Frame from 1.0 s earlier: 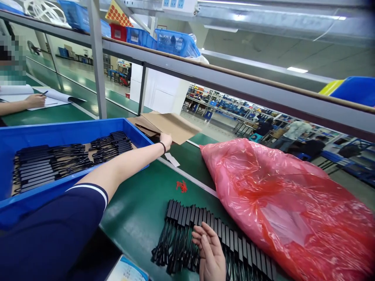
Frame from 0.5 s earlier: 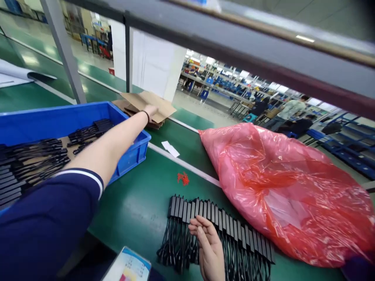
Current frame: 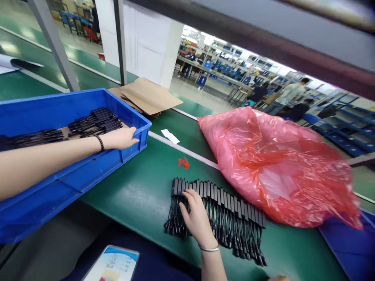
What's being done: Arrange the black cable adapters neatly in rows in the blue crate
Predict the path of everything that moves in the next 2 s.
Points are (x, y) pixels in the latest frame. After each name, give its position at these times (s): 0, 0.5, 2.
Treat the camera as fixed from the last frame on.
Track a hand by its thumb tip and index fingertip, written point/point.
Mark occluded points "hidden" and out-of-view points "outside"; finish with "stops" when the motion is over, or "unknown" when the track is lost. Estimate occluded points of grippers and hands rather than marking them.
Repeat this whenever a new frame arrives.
blue plastic crate: (62, 148) (81, 155) (83, 162)
left hand: (140, 140)/(133, 136) (147, 143)/(141, 142) (58, 182)/(70, 165)
right hand: (184, 205)/(183, 194) (169, 222)/(169, 208) (119, 143)/(120, 133)

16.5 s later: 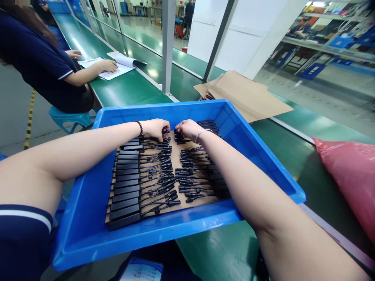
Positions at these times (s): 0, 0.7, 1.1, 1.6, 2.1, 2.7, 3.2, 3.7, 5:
left hand: (163, 141)/(169, 133) (167, 139)/(168, 136) (167, 136)/(171, 133) (172, 132)/(173, 130) (172, 131)/(173, 129) (170, 129)/(170, 129) (173, 130)/(175, 128) (166, 135)/(172, 127) (172, 133)/(171, 130)
right hand: (179, 130)/(176, 129) (175, 128)/(175, 132) (178, 134)/(172, 132) (176, 133)/(174, 130) (174, 131)/(174, 128) (172, 128)/(171, 128) (178, 129)/(176, 129) (182, 129)/(180, 128) (176, 133)/(174, 131)

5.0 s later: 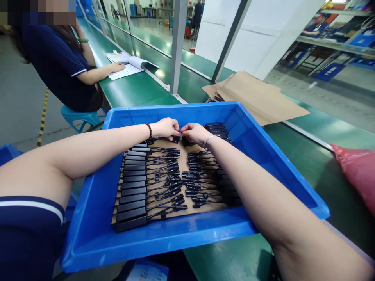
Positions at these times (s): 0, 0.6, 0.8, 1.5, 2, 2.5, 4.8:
left hand: (179, 135)/(179, 132) (181, 135)/(179, 134) (180, 135)/(179, 135) (183, 134)/(182, 134) (167, 147)/(171, 145) (169, 150)/(175, 147) (174, 155)/(177, 149)

